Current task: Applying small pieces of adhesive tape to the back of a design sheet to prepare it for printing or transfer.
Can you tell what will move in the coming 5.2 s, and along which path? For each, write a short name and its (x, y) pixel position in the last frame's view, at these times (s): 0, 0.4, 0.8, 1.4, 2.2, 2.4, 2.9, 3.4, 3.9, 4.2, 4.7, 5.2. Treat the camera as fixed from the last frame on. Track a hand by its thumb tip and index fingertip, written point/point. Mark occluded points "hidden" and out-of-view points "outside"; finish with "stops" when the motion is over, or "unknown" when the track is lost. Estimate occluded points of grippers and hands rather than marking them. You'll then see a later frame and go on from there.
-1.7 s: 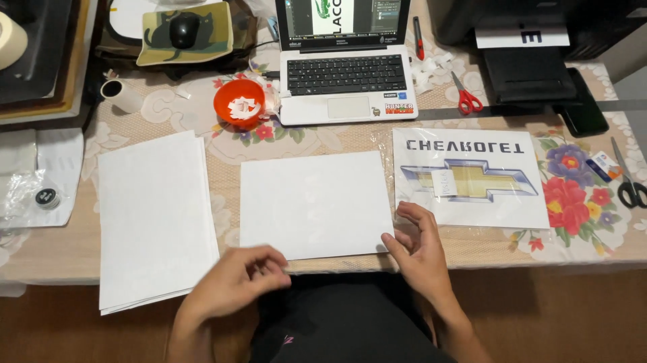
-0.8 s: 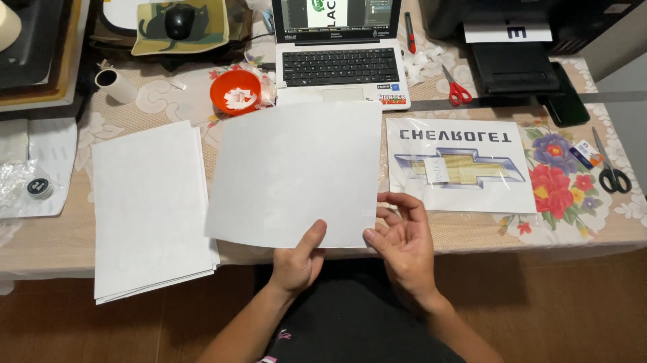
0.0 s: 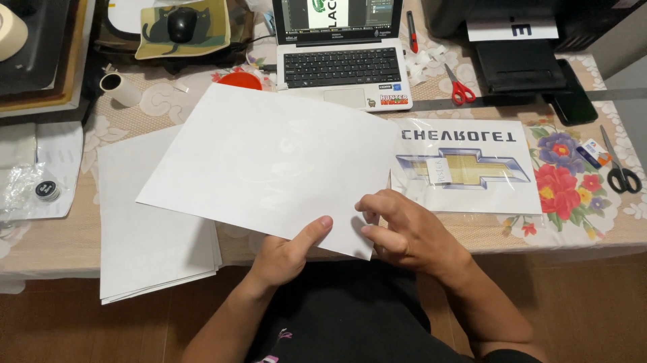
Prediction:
white design sheet: (278, 166) (267, 162) (270, 164) (274, 173) (281, 179) (279, 174) stops
left hand: (321, 234)/(325, 210) (322, 235)/(325, 214) (324, 236)/(324, 214) (330, 223)/(338, 211) (329, 224)/(336, 219) (330, 225)/(335, 212) (327, 223)/(334, 228) (329, 225)/(333, 206) (326, 225)/(332, 214) stops
right hand: (367, 225)/(361, 236) (366, 225)/(355, 235) (368, 226)/(356, 235) (368, 215)/(375, 237) (355, 235)/(366, 241) (348, 243)/(362, 241) (357, 230)/(362, 242) (346, 236)/(354, 241) (348, 234)/(350, 242) (345, 234)/(350, 241) (347, 241)/(352, 243) (349, 233)/(348, 242)

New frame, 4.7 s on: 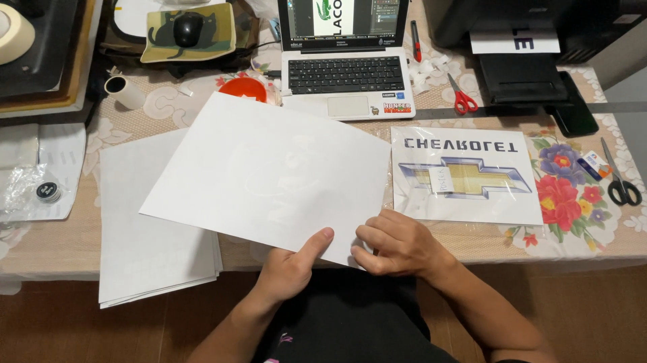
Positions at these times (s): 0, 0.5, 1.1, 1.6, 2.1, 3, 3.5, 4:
white design sheet: (279, 178) (283, 179) (252, 169) (253, 164) (282, 171) (283, 175) (291, 181) (319, 195)
left hand: (326, 232)/(331, 223) (329, 234)/(335, 221) (312, 224)/(316, 211) (314, 232)/(320, 221) (312, 232)/(313, 227) (304, 230)/(310, 216) (301, 220)/(304, 201) (309, 232)/(309, 193)
right hand: (351, 249)/(356, 252) (353, 241)/(352, 249) (364, 234)/(353, 220) (355, 236)/(354, 230) (353, 242)/(358, 238) (356, 257)/(353, 248) (363, 263)/(360, 258) (365, 260)/(365, 260)

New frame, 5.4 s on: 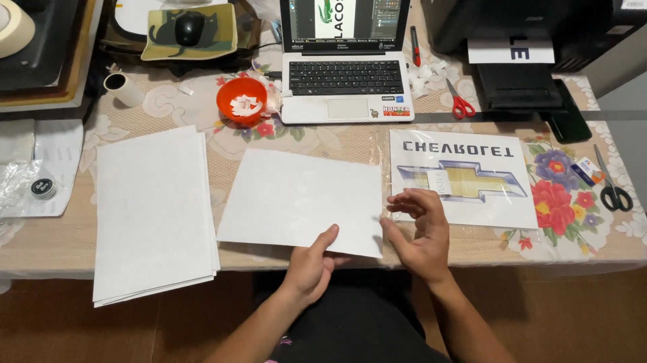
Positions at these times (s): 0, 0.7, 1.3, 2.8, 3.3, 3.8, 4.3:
white design sheet: (305, 203) (319, 198) stops
small strip of adhesive tape: hidden (385, 221) (383, 219) (335, 137) (355, 155) (353, 157) (360, 160)
left hand: (337, 227)/(348, 227) (287, 175)/(284, 159) (259, 118)/(268, 108) (329, 130)/(333, 126) (326, 150)/(326, 136) (328, 155)/(335, 147) (325, 140)/(328, 132)
right hand: (384, 220)/(404, 192) (374, 219)/(387, 220) (377, 221)/(392, 225) (367, 180)/(392, 164) (364, 162)/(397, 144) (365, 165)/(393, 146) (371, 168)/(399, 149)

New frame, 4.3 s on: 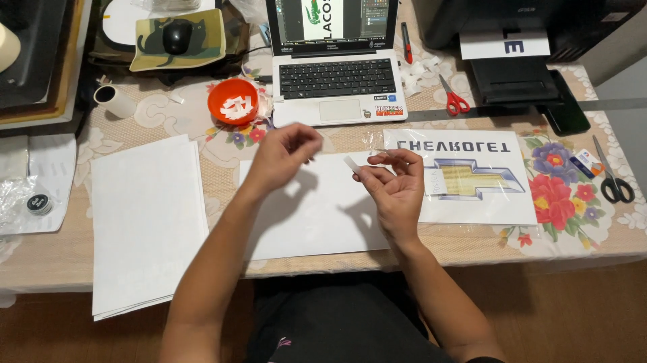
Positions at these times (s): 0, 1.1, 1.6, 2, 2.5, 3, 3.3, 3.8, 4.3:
small strip of adhesive tape: (352, 164) (357, 183) (368, 192) (369, 194) (369, 195) (369, 195) (369, 195) (373, 197) (371, 207)
left hand: (317, 145)/(319, 137) (351, 184)/(353, 181) (358, 193)/(363, 190) (358, 197)/(362, 190) (358, 200)/(363, 193) (358, 204)/(365, 197) (364, 208)/(368, 195) (370, 215)/(370, 198) (361, 224)/(361, 212)
right hand: (364, 172)/(392, 152) (370, 186)/(377, 186) (367, 194)/(370, 194) (366, 193)/(371, 195) (366, 193)/(371, 197) (369, 193)/(373, 198) (368, 194)/(375, 197) (367, 200)/(375, 200) (357, 214)/(375, 209)

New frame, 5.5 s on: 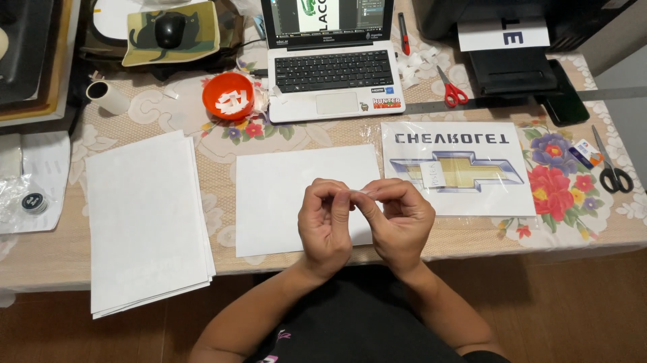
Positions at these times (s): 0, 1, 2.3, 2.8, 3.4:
left hand: (341, 191)/(346, 197) (342, 194)/(345, 200) (359, 203)/(358, 196) (357, 203)/(352, 202) (345, 193)/(351, 201)
right hand: (351, 196)/(369, 198) (350, 203)/(387, 196) (363, 203)/(402, 202) (357, 228)/(381, 175) (361, 198)/(375, 177)

